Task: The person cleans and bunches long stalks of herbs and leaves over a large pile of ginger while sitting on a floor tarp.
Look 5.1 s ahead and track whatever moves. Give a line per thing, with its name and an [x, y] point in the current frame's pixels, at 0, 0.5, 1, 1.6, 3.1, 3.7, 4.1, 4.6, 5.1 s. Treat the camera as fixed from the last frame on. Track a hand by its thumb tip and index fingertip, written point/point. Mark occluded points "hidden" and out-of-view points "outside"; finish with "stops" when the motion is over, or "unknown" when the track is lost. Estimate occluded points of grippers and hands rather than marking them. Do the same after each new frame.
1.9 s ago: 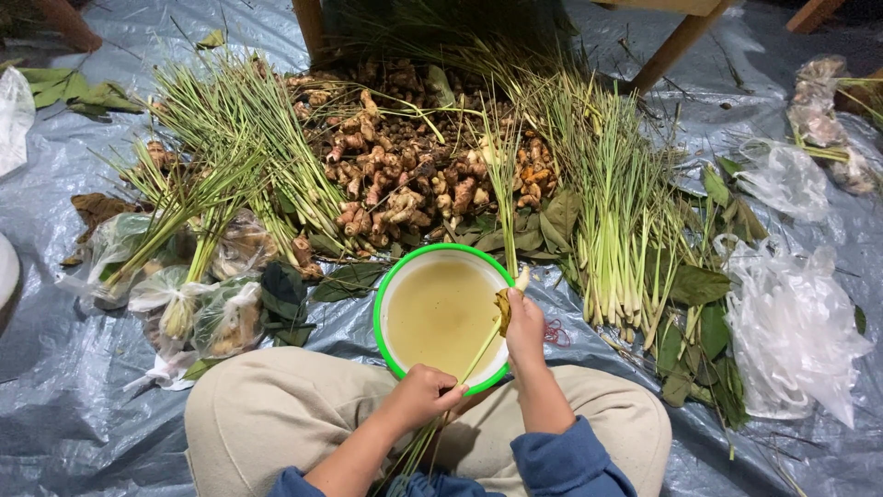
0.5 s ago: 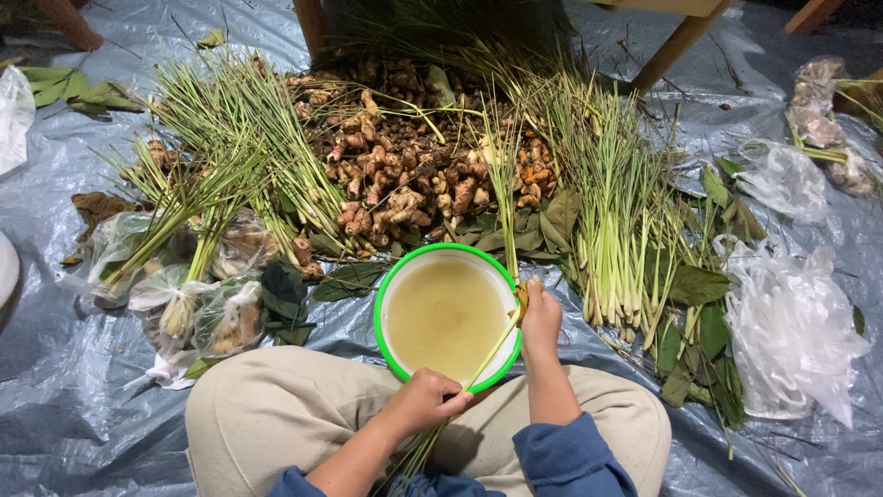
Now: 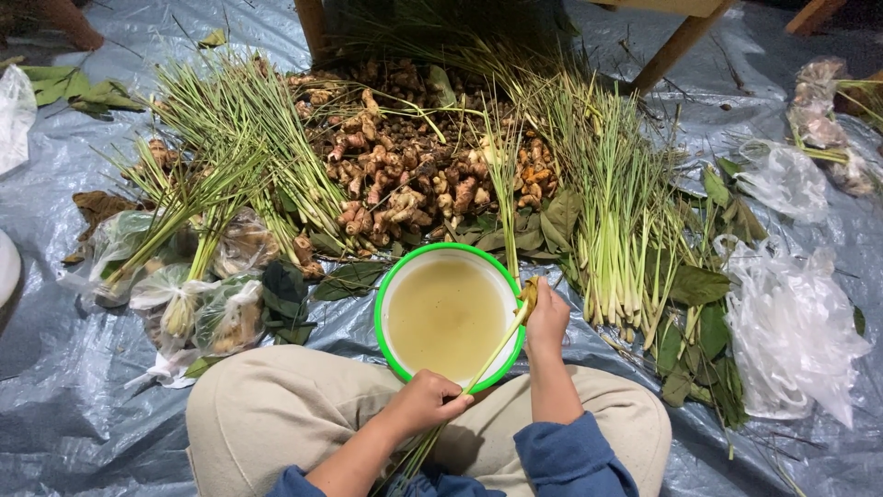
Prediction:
lemongrass stalk: [479, 374] [480, 373] [475, 374] [461, 365] [439, 359] [437, 356] [440, 357] [452, 358] [458, 360]
yellow-brown cleaning rag: [527, 301] [528, 299] [526, 297] [498, 307] [451, 351] [445, 353] [448, 353] [462, 345] [477, 332]
left hand: [470, 399]/[437, 406] [469, 398]/[448, 419] [462, 387]/[462, 412] [456, 372]/[458, 392] [441, 358]/[443, 377] [435, 350]/[435, 371] [444, 355]/[440, 380] [456, 364]/[452, 387] [456, 366]/[449, 390]
right hand: [545, 279]/[523, 299] [553, 280]/[524, 293] [554, 282]/[526, 288] [515, 288]/[492, 293] [447, 327]/[449, 343] [440, 335]/[445, 348] [445, 332]/[454, 350] [464, 318]/[469, 338] [480, 306]/[481, 326]

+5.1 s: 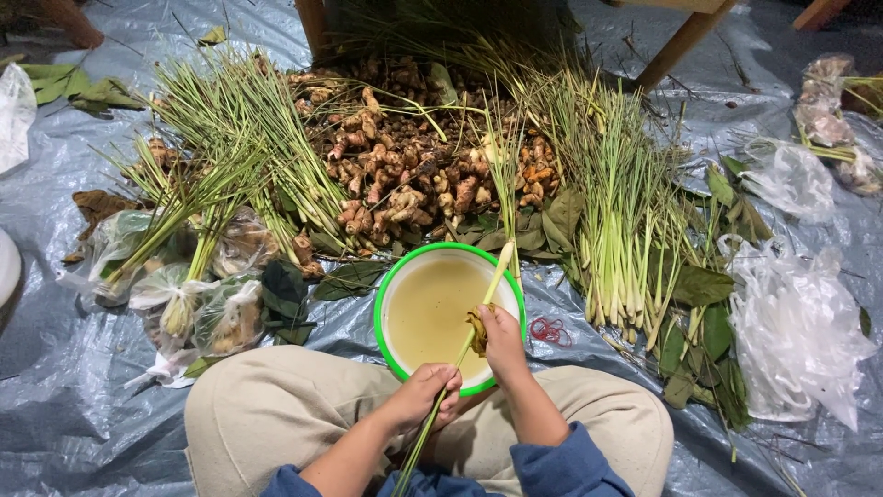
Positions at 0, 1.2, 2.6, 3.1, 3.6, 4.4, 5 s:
lemongrass stalk: [458, 360] [471, 369] [480, 376] [482, 379] [484, 380] [482, 381] [478, 376]
yellow-brown cleaning rag: [477, 331] [508, 313] [524, 304] [527, 305] [531, 302] [537, 298] [517, 303]
left hand: [457, 366]/[449, 390] [465, 377]/[453, 401] [471, 388]/[456, 413] [471, 392]/[457, 415] stops
right hand: [481, 306]/[482, 326] [515, 288]/[505, 301] [533, 281]/[525, 296] [537, 280]/[528, 294] [544, 276]/[539, 302] [561, 278]/[536, 285] [536, 282]/[515, 286]

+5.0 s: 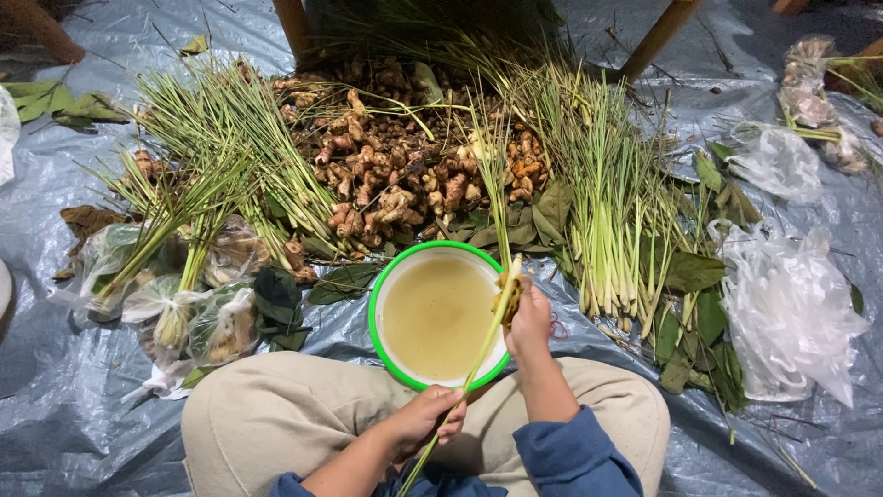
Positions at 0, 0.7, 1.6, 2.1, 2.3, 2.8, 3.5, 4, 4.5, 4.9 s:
lemongrass stalk: [472, 373] [448, 355] [438, 352] [448, 354] [453, 356] [458, 363] [467, 371] [471, 376] stops
yellow-brown cleaning rag: [508, 298] [462, 328] [443, 358] [458, 347] [465, 338] [478, 328] [498, 315] [504, 309] [511, 306] [514, 303]
left hand: [464, 389]/[450, 420] [453, 368]/[453, 393] [438, 369]/[442, 387] [454, 368]/[450, 393] [457, 370]/[457, 397] [460, 374]/[460, 407] [466, 386]/[461, 419] [470, 396]/[459, 428] stops
right hand: [526, 276]/[506, 281] [457, 308]/[466, 325] [434, 341]/[446, 354] [453, 319]/[461, 337] [461, 314]/[466, 331] [476, 303]/[478, 318] [497, 289]/[489, 301] [505, 285]/[503, 299] [512, 280]/[507, 295] [516, 278]/[513, 294]

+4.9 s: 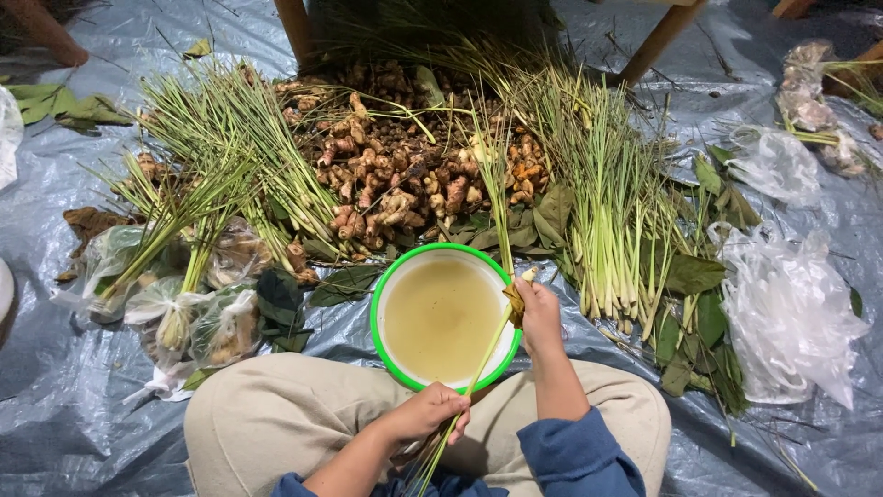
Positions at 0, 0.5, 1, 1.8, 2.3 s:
left hand: [472, 401]/[460, 431] [474, 404]/[459, 434] [474, 406]/[461, 436] [466, 394]/[466, 418] [464, 384]/[468, 404]
right hand: [516, 278]/[513, 295] [525, 275]/[529, 300] [534, 272]/[527, 299] [539, 273]/[513, 279] [510, 281]/[494, 281]

